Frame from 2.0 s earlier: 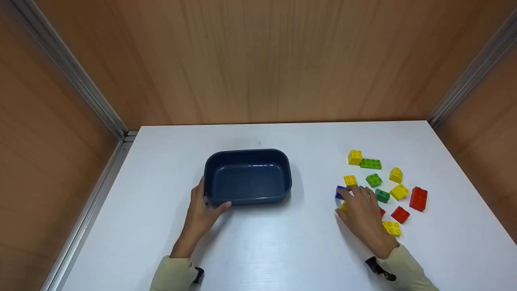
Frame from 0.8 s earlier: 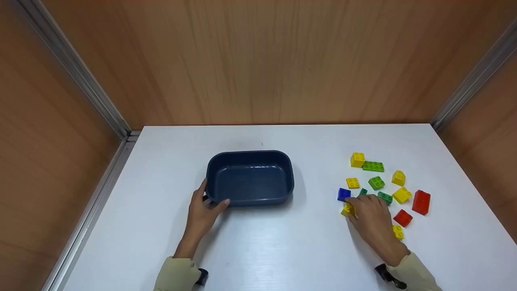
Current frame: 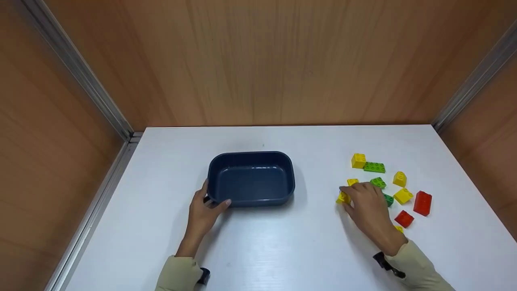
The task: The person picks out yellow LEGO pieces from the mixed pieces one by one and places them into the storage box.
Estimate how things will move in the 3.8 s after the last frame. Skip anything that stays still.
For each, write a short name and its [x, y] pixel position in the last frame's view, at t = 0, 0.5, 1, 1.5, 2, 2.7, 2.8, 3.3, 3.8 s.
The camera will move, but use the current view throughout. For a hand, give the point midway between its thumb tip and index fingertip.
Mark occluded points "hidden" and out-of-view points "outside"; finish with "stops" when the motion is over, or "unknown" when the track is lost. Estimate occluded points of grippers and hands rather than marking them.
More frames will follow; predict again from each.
small yellow LEGO brick: [343, 199] [336, 193] [330, 189] [322, 184] [314, 181] [303, 174] [300, 173] [286, 173] [276, 169]
right hand: [339, 198] [332, 191] [326, 188] [318, 183] [310, 178] [297, 171] [295, 171] [281, 170] [272, 166]

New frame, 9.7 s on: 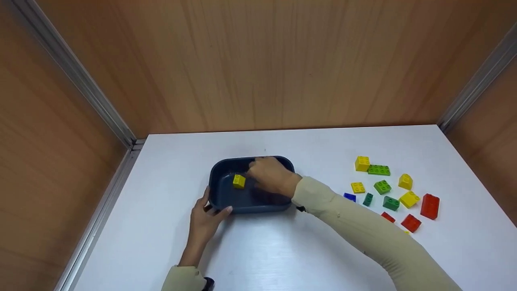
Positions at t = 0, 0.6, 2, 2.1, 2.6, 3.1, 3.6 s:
right hand: [247, 182] [260, 185] [302, 182] [307, 183] [323, 185] [342, 188] [350, 190]

